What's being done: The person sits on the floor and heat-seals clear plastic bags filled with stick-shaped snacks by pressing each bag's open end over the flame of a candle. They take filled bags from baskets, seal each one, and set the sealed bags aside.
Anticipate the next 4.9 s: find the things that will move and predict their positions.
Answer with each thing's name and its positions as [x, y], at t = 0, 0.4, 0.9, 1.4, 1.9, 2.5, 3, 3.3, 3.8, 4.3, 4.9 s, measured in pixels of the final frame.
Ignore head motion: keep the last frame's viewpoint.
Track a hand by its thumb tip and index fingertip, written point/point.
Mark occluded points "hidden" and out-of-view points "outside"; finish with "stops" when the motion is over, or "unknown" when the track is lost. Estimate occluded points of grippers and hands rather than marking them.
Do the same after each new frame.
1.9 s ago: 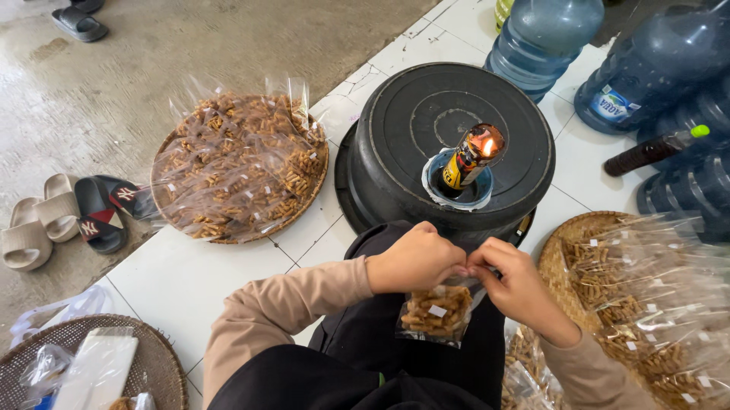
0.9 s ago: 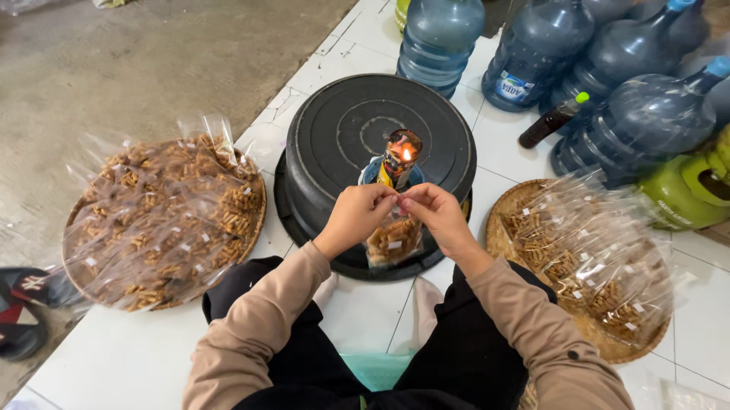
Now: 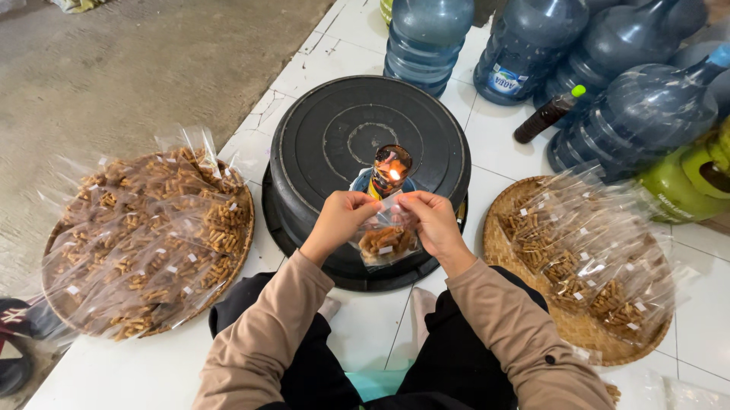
clear plastic bag of snack sticks: [387, 236] [388, 235] [386, 232] [385, 229] [387, 228] [387, 225] [389, 224] [391, 222] [395, 221] [398, 219] [400, 217]
left hand: [379, 205]/[380, 211] [377, 202]/[376, 208] [375, 198]/[374, 204] [374, 198]/[374, 202] [378, 194]/[375, 201] [380, 192]/[376, 198] [378, 191]/[376, 197] [378, 190]/[377, 195] [380, 190]/[378, 194] stops
right hand: [406, 198]/[399, 200] [403, 193]/[398, 197] [400, 192]/[396, 193] [401, 191]/[398, 193] [405, 189]/[401, 193] [407, 187]/[403, 191] [409, 186]/[406, 189] [412, 184]/[408, 187] [414, 183]/[412, 186] [418, 182]/[416, 186] [421, 181]/[419, 184]

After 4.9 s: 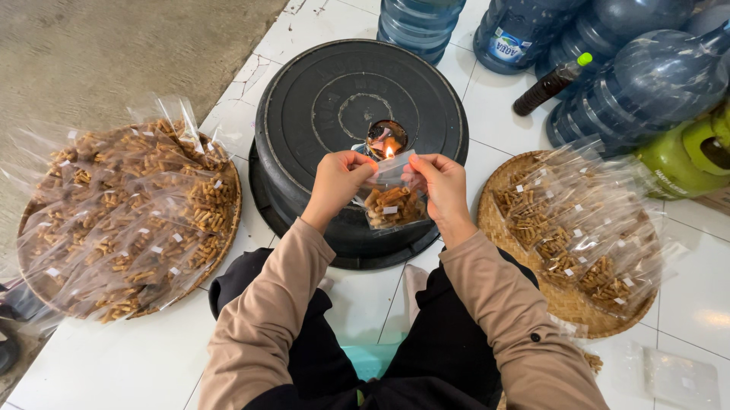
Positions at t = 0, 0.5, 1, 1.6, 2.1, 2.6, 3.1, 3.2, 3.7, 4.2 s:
clear plastic bag of snack sticks: [394, 196] [397, 195] [398, 194] [401, 193] [404, 192] [406, 191] [408, 190] stops
left hand: [373, 166]/[373, 167] [374, 165]/[375, 165] [375, 165]/[376, 163] [376, 168]/[357, 147] stops
right hand: [416, 157]/[414, 161] [420, 155]/[419, 160] [422, 155]/[421, 159] [426, 153]/[424, 158] [428, 153]/[427, 157] [430, 151]/[428, 156] [432, 151]/[431, 155] [433, 151]/[432, 155] [436, 150]/[435, 154] [439, 149]/[438, 153]

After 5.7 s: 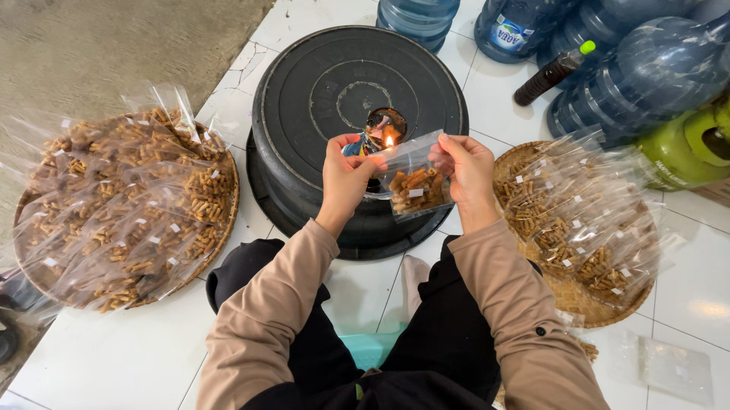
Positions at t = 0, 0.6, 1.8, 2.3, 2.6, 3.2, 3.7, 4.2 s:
right hand: [444, 137]/[444, 140] [450, 135]/[449, 138] [453, 134]/[451, 137] [451, 133]/[450, 135] [454, 133]/[454, 135] [458, 132]/[457, 132] stops

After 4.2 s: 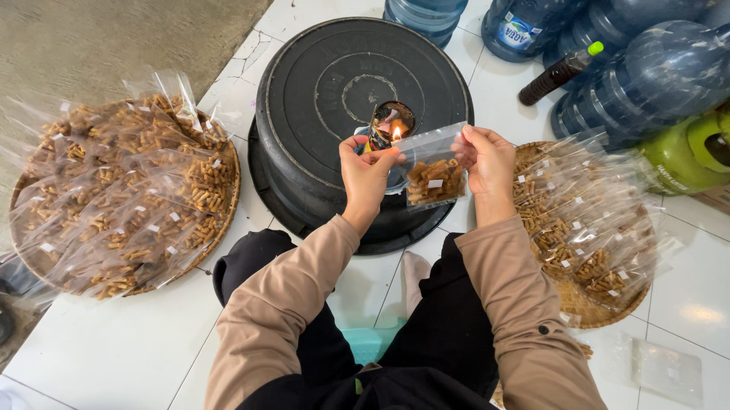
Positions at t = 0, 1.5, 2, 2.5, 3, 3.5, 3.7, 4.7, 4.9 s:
clear plastic bag of snack sticks: [433, 169] [440, 169] [433, 168] [421, 169] [409, 170] [396, 173] [392, 174] [377, 186] [370, 191]
left hand: [394, 149]/[368, 139] [401, 148]/[375, 138] [390, 150]/[365, 140] [377, 153]/[353, 144] [364, 156]/[341, 147] [350, 162]/[329, 154] [346, 164]/[326, 156] [330, 178]/[309, 171] [321, 181]/[302, 174]
right hand: [469, 127]/[467, 129] [478, 127]/[475, 129] [469, 126]/[467, 129] [454, 127]/[453, 130] [441, 128]/[439, 131] [425, 130]/[423, 133] [419, 130]/[419, 134] [399, 139]/[398, 142] [395, 144]/[393, 148]

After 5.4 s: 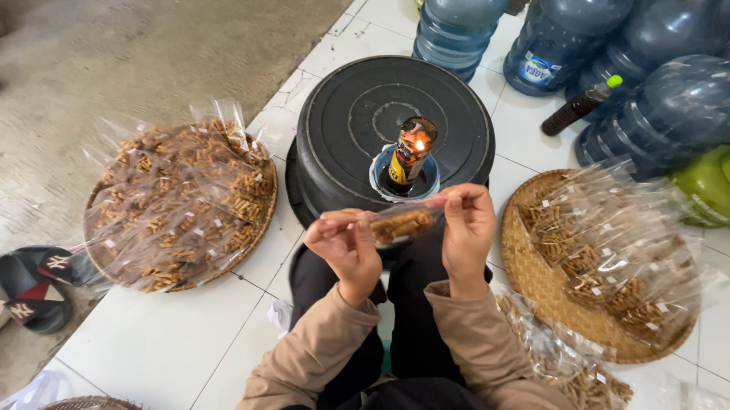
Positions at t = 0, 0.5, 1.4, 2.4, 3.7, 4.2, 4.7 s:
clear plastic bag of snack sticks: [401, 222] [407, 230] [402, 252] [408, 258] [367, 259] [474, 319] [584, 400]
left hand: [364, 220]/[334, 220] [381, 226]/[356, 231] [372, 232]/[344, 240] [381, 242]/[352, 248] [368, 245]/[331, 247] [453, 289]/[435, 268] [399, 252]/[392, 235]
right hand: [452, 198]/[452, 196] [421, 268]/[465, 229] [419, 276]/[435, 219] [425, 286]/[434, 233] [385, 262]/[426, 229] [489, 330]/[496, 310] [604, 378]/[603, 384]

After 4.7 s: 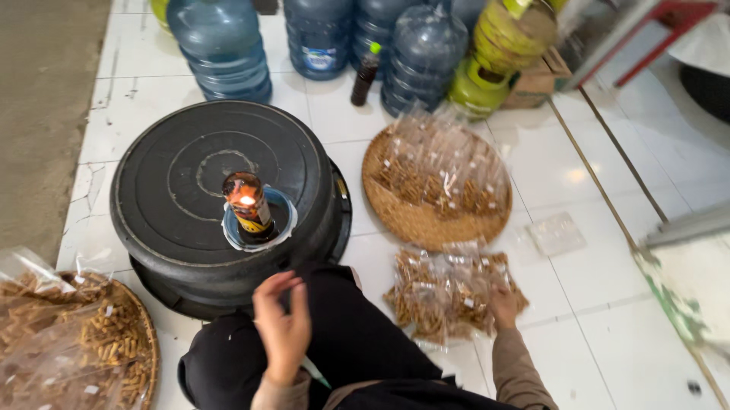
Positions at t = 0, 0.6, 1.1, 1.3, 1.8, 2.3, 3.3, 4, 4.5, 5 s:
clear plastic bag of snack sticks: [484, 290] hidden hidden hidden [492, 278] stops
clear plastic bag of snack sticks: hidden hidden hidden [464, 196] [344, 289] [315, 284] [320, 301] [310, 304] [303, 306] [303, 308]
left hand: [298, 287]/[283, 278] [108, 377]/[95, 394] [223, 286]/[211, 288] [295, 271]/[276, 262] [354, 307]/[331, 262] [264, 293]/[273, 257] [304, 300]/[275, 279] [275, 288]/[279, 282] [265, 289]/[246, 280] [272, 293]/[262, 283]
right hand: [487, 265]/[489, 268] [433, 168]/[443, 176] [450, 187]/[456, 188] [455, 190]/[456, 192] [368, 271]/[371, 258] [330, 254]/[291, 256] [316, 272]/[269, 286] [319, 255]/[309, 258] [315, 257]/[305, 253] [315, 269]/[305, 258]

